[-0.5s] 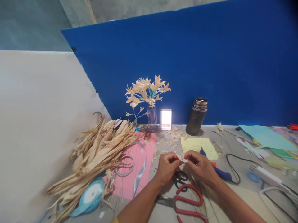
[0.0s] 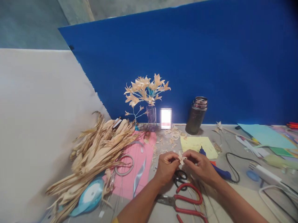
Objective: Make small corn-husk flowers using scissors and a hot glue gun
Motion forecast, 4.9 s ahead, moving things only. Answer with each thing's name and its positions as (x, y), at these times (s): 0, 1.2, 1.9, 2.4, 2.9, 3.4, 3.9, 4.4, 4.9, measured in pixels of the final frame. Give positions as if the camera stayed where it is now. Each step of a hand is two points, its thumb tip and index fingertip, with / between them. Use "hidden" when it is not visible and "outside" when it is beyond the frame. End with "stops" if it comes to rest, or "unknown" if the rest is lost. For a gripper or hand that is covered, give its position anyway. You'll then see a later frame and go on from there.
small corn-husk flower: (182, 159) (196, 149) (197, 149) (187, 153) (184, 158) (183, 160) (181, 159) (180, 161) (180, 162)
left hand: (180, 161)/(181, 163) (172, 150)/(175, 155) (171, 149)/(170, 154) (171, 148)/(171, 153) (179, 155)/(181, 155) (181, 161)/(179, 162) (181, 159)/(180, 160) (180, 157)/(178, 165) (179, 159)/(176, 167)
right hand: (184, 159)/(182, 161) (196, 147)/(199, 153) (197, 148)/(200, 154) (189, 152)/(191, 158) (187, 156)/(187, 161) (186, 157)/(185, 161) (185, 158)/(187, 165) (184, 160)/(185, 165) (184, 159)/(186, 168)

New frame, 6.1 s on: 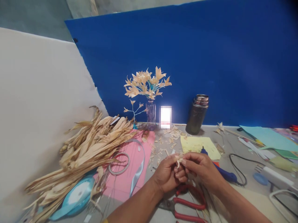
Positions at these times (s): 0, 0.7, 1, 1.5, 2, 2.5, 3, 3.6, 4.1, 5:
small corn-husk flower: (179, 161) (179, 160) (179, 159) (186, 158) (198, 145) (186, 153) (182, 156) (183, 155) (161, 137) (141, 133)
left hand: (180, 157)/(177, 167) (180, 159)/(174, 168) (182, 159)/(176, 167) (182, 157)/(186, 165) (176, 149)/(172, 158) (179, 156)/(180, 153) (180, 158)/(180, 159) (183, 158)/(183, 158) (166, 140)/(164, 144) (148, 138)/(144, 138)
right hand: (180, 160)/(184, 168) (185, 153)/(184, 159) (182, 154)/(185, 164) (187, 150)/(192, 161) (197, 143)/(199, 150) (187, 148)/(192, 159) (185, 149)/(189, 161) (184, 151)/(189, 159) (190, 146)/(194, 153) (206, 175)/(212, 186)

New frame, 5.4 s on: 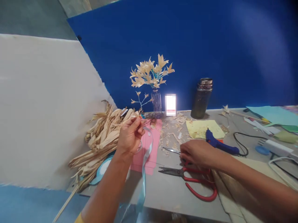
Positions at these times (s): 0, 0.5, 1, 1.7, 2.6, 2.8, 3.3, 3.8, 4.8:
small corn-husk flower: (137, 115) (139, 123) (155, 121) (165, 129) (166, 130) stops
thin metal stem wire: hidden (153, 167) (175, 127) (172, 138) (172, 140) stops
left hand: (143, 118)/(140, 120) (144, 126)/(141, 128) (157, 122)/(159, 124) (167, 130)/(169, 132) (168, 131)/(169, 134) (169, 132)/(169, 135) (170, 133)/(171, 136) (170, 132)/(171, 134) (171, 133)/(170, 136)
right hand: (183, 154)/(187, 158) (160, 164)/(155, 164) (174, 127)/(175, 131) (174, 138)/(172, 145) (174, 140)/(172, 146) (173, 139)/(171, 147) (172, 141)/(171, 149) stops

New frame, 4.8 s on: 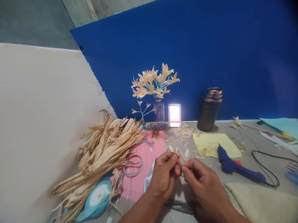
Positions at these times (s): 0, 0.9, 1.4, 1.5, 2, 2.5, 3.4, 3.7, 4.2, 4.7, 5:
small corn-husk flower: (174, 152) (175, 153) (176, 153) (176, 154) (177, 155) (178, 160) (174, 158) stops
thin metal stem wire: (181, 165) (203, 204) (203, 201) (203, 202) hidden hidden hidden (180, 170) (182, 171) (182, 170) (181, 168)
left hand: (179, 156)/(178, 159) (180, 158)/(181, 162) (181, 158)/(182, 162) (181, 158)/(182, 162) (182, 158)/(183, 169) (188, 165)/(186, 165) (182, 159)/(177, 165) (182, 158)/(177, 165) (184, 161)/(178, 164) (183, 160)/(178, 164) (182, 158)/(177, 163)
right hand: (182, 166)/(182, 177) (182, 165)/(183, 177) (182, 165)/(184, 177) (182, 164)/(184, 176) (181, 160)/(186, 175) (186, 163)/(185, 172) (180, 167)/(180, 178) (181, 168)/(181, 179) (185, 171)/(185, 181) (186, 171)/(185, 181) (184, 168)/(184, 179)

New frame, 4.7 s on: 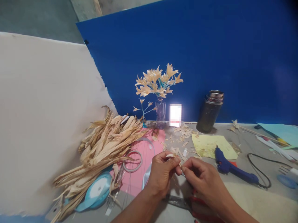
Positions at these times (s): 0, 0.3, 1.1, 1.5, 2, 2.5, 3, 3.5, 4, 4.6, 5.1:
left hand: (183, 158)/(177, 162) (182, 156)/(176, 161) (183, 157)/(178, 161) (183, 157)/(180, 160) (181, 157)/(178, 161) (183, 158)/(178, 162) (184, 158)/(182, 160) (181, 155)/(181, 159) (183, 157)/(181, 168) (185, 158)/(183, 161) (183, 157)/(179, 169)
right hand: (184, 168)/(184, 178) (183, 166)/(183, 176) (184, 166)/(182, 176) (185, 168)/(183, 177) (185, 167)/(183, 176) (184, 167)/(184, 176) (183, 164)/(182, 174) (183, 165)/(181, 175) (183, 166)/(181, 175) (183, 163)/(181, 170) (182, 164)/(179, 170)

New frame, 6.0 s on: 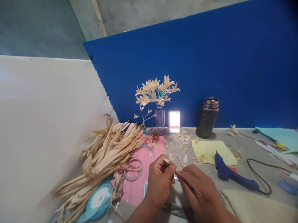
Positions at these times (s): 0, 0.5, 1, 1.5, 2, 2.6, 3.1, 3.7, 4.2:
small corn-husk flower: (168, 160) (170, 159) (170, 161) (170, 161) (171, 164) (177, 168) (178, 161) (181, 159) (180, 157)
left hand: (178, 163)/(172, 169) (178, 163)/(175, 171) (179, 165)/(176, 172) (179, 164)/(176, 170) (181, 167)/(176, 174) (183, 171)/(184, 179) (172, 160)/(173, 163) (182, 168)/(178, 175) (176, 163)/(176, 172)
right hand: (182, 177)/(175, 179) (178, 177)/(176, 185) (180, 180)/(179, 184) (177, 175)/(179, 185) (183, 175)/(180, 187) (182, 171)/(183, 180) (187, 170)/(182, 169) (189, 168)/(185, 167) (188, 167)/(184, 167)

